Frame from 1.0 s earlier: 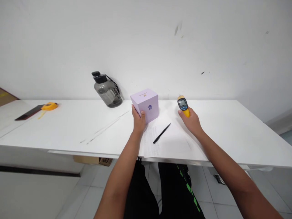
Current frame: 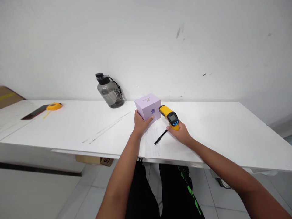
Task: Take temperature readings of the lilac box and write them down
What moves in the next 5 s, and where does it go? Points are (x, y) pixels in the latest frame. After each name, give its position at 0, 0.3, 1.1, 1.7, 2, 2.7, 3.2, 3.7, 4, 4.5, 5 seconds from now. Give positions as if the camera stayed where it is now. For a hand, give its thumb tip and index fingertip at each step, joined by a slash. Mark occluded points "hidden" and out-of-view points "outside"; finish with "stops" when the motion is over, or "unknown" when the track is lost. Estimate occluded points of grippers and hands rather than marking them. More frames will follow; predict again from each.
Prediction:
lilac box: (148, 107) (148, 108) (150, 108) (154, 110) (154, 110) (153, 109) (145, 106) stops
yellow infrared thermometer: (170, 117) (169, 118) (166, 119) (167, 118) (167, 118) (173, 115) (195, 105) (196, 104) (195, 105) (193, 105) (192, 106)
right hand: (166, 127)/(170, 125) (166, 127)/(169, 125) (163, 130)/(165, 127) (163, 129)/(167, 126) (164, 128)/(167, 126) (167, 123)/(170, 115) (182, 111)/(187, 106) (182, 111)/(187, 105) (182, 111)/(187, 105) (181, 112)/(185, 105) (180, 113)/(183, 106)

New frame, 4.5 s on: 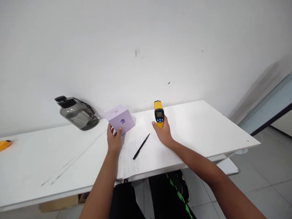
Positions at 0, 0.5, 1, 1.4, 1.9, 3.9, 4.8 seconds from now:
yellow infrared thermometer: (159, 114) (158, 114) (156, 115) (153, 117) (153, 122) (157, 126) (157, 126)
black pen: (141, 147) (141, 147) (141, 147) (141, 147) (141, 147) (149, 151) (151, 154)
left hand: (122, 126)/(111, 122) (122, 127)/(111, 122) (122, 127)/(111, 122) (122, 127)/(110, 122) (122, 126)/(110, 122) (129, 129)/(111, 124) (130, 129)/(116, 125)
right hand: (153, 121)/(157, 114) (152, 122)/(155, 115) (151, 123)/(157, 113) (150, 124)/(158, 113) (153, 129)/(157, 121) (141, 146)/(136, 160) (134, 160)/(146, 162)

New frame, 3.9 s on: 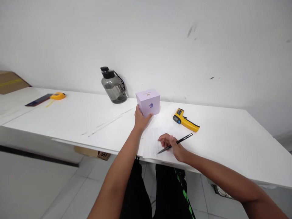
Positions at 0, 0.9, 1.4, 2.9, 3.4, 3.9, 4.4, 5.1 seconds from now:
black pen: (176, 143) (173, 146) (173, 146) (173, 144) (173, 145) (178, 132) (166, 139) (161, 137)
right hand: (170, 135)/(157, 145) (156, 145)/(167, 151) (157, 147)/(164, 154) (158, 145)/(166, 152) (157, 144)/(167, 153) (163, 129)/(164, 138) (169, 131)/(163, 128) (179, 124)/(183, 117)

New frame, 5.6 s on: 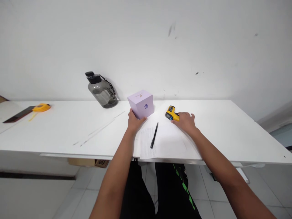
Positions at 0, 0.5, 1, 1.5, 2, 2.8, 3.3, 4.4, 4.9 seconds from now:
lilac box: (141, 105) (141, 105) (147, 105) (151, 107) (152, 107) (153, 106) (151, 106) (149, 105) (149, 105)
yellow infrared thermometer: (173, 114) (174, 112) (164, 112) (164, 113) (165, 113) (164, 114) (164, 114) (183, 107) (181, 107)
left hand: (147, 118)/(133, 108) (146, 118)/(133, 108) (150, 117)/(139, 110) (154, 119)/(143, 110) (154, 120)/(144, 110) (155, 120)/(144, 109) (153, 119)/(143, 110) (150, 115)/(141, 110) (151, 116)/(141, 110)
right hand: (172, 120)/(177, 117) (172, 118)/(178, 115) (159, 123)/(165, 122) (160, 125)/(163, 120) (161, 125)/(163, 119) (160, 126)/(162, 119) (160, 124)/(165, 122) (170, 117)/(174, 113) (169, 117)/(173, 114)

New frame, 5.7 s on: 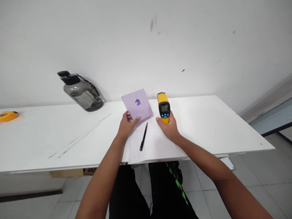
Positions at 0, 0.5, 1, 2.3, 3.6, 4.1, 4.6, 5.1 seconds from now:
yellow infrared thermometer: (164, 108) (160, 108) (159, 109) (163, 116) stops
black pen: (144, 137) (144, 137) (144, 137) (167, 137) (157, 141) stops
left hand: (139, 117)/(130, 111) (139, 117)/(130, 111) (140, 118)/(130, 110) (139, 118)/(122, 107) stops
right hand: (156, 117)/(161, 114) (154, 118)/(161, 106) (159, 116)/(162, 109) (148, 136)/(149, 133) (140, 147)/(151, 151) (140, 147)/(152, 151) (140, 147)/(153, 149) (140, 147)/(153, 148)

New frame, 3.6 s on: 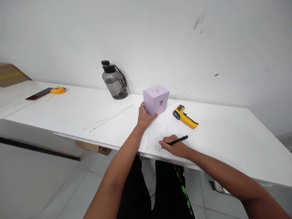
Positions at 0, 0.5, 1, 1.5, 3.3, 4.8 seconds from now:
yellow infrared thermometer: (184, 117) (184, 117) (184, 117) (184, 117) (184, 117) (177, 113)
black pen: (176, 141) (176, 141) (176, 141) (176, 141) (170, 135) (171, 137)
right hand: (158, 142)/(167, 149) (158, 142)/(168, 149) (158, 142)/(170, 147) (158, 142)/(170, 147) (172, 128)/(166, 124) (170, 124)/(172, 118)

